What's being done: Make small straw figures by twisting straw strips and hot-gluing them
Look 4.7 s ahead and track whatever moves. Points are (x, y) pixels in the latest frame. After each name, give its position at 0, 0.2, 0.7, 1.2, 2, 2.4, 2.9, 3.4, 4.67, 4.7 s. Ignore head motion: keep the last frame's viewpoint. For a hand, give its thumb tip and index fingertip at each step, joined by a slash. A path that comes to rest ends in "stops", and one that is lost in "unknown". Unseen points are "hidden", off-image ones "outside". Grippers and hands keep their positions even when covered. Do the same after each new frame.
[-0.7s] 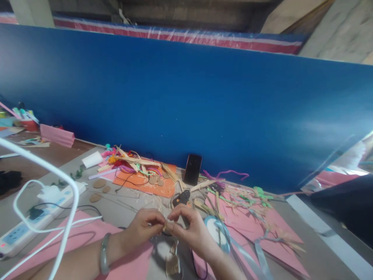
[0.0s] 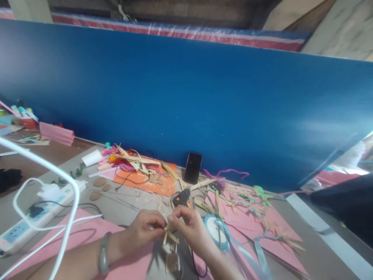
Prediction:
small star-shaped straw figure: (168, 233) (167, 228) (167, 222) (166, 218) (165, 219) (164, 219) (163, 216) stops
left hand: (168, 230)/(169, 234) (168, 227)/(168, 231) (168, 224)/(165, 226) (165, 218)/(162, 222) (166, 220)/(163, 222) (166, 220)/(163, 224) (164, 217)/(160, 222) stops
right hand: (169, 215)/(171, 225) (168, 215)/(172, 223) (169, 213)/(170, 221) (171, 213)/(173, 223) (168, 217)/(170, 221) (171, 213)/(172, 222) (171, 214)/(173, 224) (166, 220)/(170, 233) (165, 228)/(162, 226) (165, 228)/(162, 226)

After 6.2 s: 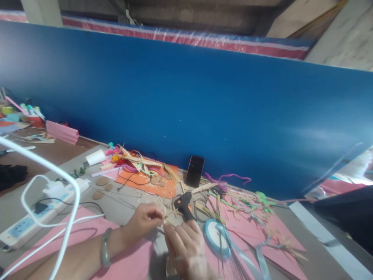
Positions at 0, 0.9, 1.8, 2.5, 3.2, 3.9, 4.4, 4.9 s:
small star-shaped straw figure: (166, 219) (168, 222) (168, 230) (169, 231) (168, 228) (165, 219) (165, 216) (164, 210)
left hand: (164, 219)/(162, 224) (167, 220)/(164, 226) (167, 227)/(166, 231) (170, 230)/(168, 236) (170, 228)/(166, 233) (169, 219)/(163, 227) (167, 217)/(162, 223) (166, 215)/(163, 218)
right hand: (170, 233)/(164, 227) (174, 213)/(175, 223) (172, 219)/(172, 215) (171, 218)/(173, 227) (172, 214)/(170, 219) (170, 214)/(173, 226) (171, 213)/(175, 223) (170, 214)/(169, 209)

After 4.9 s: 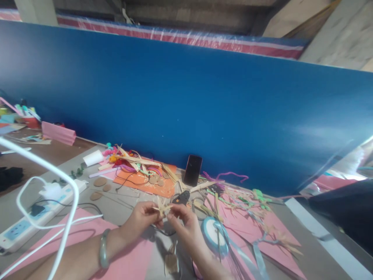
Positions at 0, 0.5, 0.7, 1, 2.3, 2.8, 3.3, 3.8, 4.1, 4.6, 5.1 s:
small star-shaped straw figure: (163, 209) (164, 211) (162, 208) (161, 209) (158, 198) (158, 196) (158, 196) (158, 198) stops
left hand: (164, 214)/(162, 218) (165, 214)/(162, 220) (165, 211)/(159, 216) (162, 211)/(158, 214) (159, 202)/(155, 205) (158, 200)/(155, 203) (158, 201)/(155, 203) (159, 203)/(156, 204) stops
right hand: (169, 213)/(167, 208) (173, 209)/(172, 216) (187, 203)/(184, 217) (184, 201)/(184, 215) (174, 209)/(175, 216) (178, 203)/(179, 209) (197, 205)/(209, 214) (209, 219)/(220, 231) (208, 222)/(213, 229) (200, 208)/(203, 226) (181, 221)/(189, 211)

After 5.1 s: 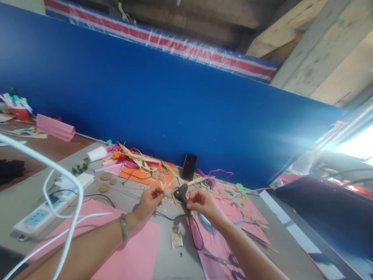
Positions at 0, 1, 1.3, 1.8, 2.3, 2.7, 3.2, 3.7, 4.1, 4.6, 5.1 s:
small star-shaped straw figure: (165, 190) (165, 191) (165, 191) (165, 191) (169, 197) (169, 197) (175, 196) (172, 200) (170, 199) (172, 201) (172, 203)
left hand: (167, 193)/(162, 194) (166, 193)/(163, 195) (166, 193)/(162, 195) (166, 193)/(163, 195) (172, 201)/(166, 201) (174, 200)/(166, 203) (171, 200)/(167, 200) (175, 204)/(171, 205) (174, 200)/(169, 207) (176, 206)/(169, 213) (175, 206)/(169, 211)
right hand: (186, 206)/(191, 199) (179, 201)/(181, 203) (180, 200)/(179, 200) (183, 186)/(187, 199) (172, 204)/(172, 197) (167, 202)/(168, 209) (176, 201)/(176, 207) (172, 205)/(171, 210) (174, 205)/(173, 205) (176, 202)/(176, 208) (176, 202)/(175, 209)

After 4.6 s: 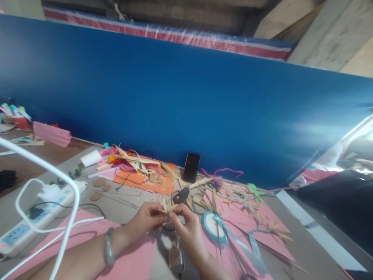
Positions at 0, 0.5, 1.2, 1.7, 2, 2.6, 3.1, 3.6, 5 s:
small star-shaped straw figure: (167, 210) (167, 213) (167, 213) (168, 216) (168, 215) (168, 217) (171, 226) (172, 229) (170, 250)
left hand: (171, 216)/(164, 224) (171, 216)/(164, 222) (170, 215)/(165, 222) (169, 220)/(168, 226) (170, 219)/(169, 225) (170, 219)/(168, 228) (170, 223)/(170, 229) (170, 226)/(171, 233) (175, 247)/(177, 254)
right hand: (171, 211)/(171, 219) (171, 213)/(170, 221) (171, 215)/(169, 216) (172, 210)/(170, 218) (172, 210)/(171, 218) (173, 211)/(175, 223) (171, 215)/(172, 222) (170, 212)/(173, 220) (162, 237)/(163, 237)

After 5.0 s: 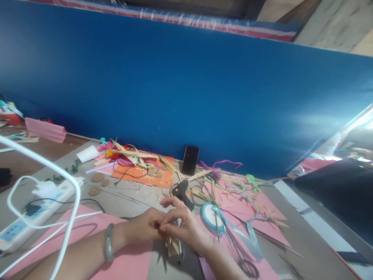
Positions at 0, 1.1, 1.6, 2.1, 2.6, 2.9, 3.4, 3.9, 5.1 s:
small star-shaped straw figure: (170, 241) (170, 241) (170, 223) (168, 215) (167, 214) (168, 214) (166, 209) (163, 208) (159, 195)
left hand: (174, 238)/(176, 244) (172, 238)/(176, 242) (172, 224)/(169, 228) (170, 217)/(168, 220) (170, 215)/(167, 220) (169, 214)/(166, 219) (166, 208)/(164, 215) (165, 207)/(162, 214) (160, 198)/(156, 202)
right hand: (161, 229)/(162, 229) (163, 228)/(162, 231) (172, 204)/(173, 207) (170, 202)/(174, 210) (178, 193)/(180, 206) (182, 191)/(183, 202) (173, 199)/(174, 208) (162, 209)/(168, 221) (225, 182)/(229, 189)

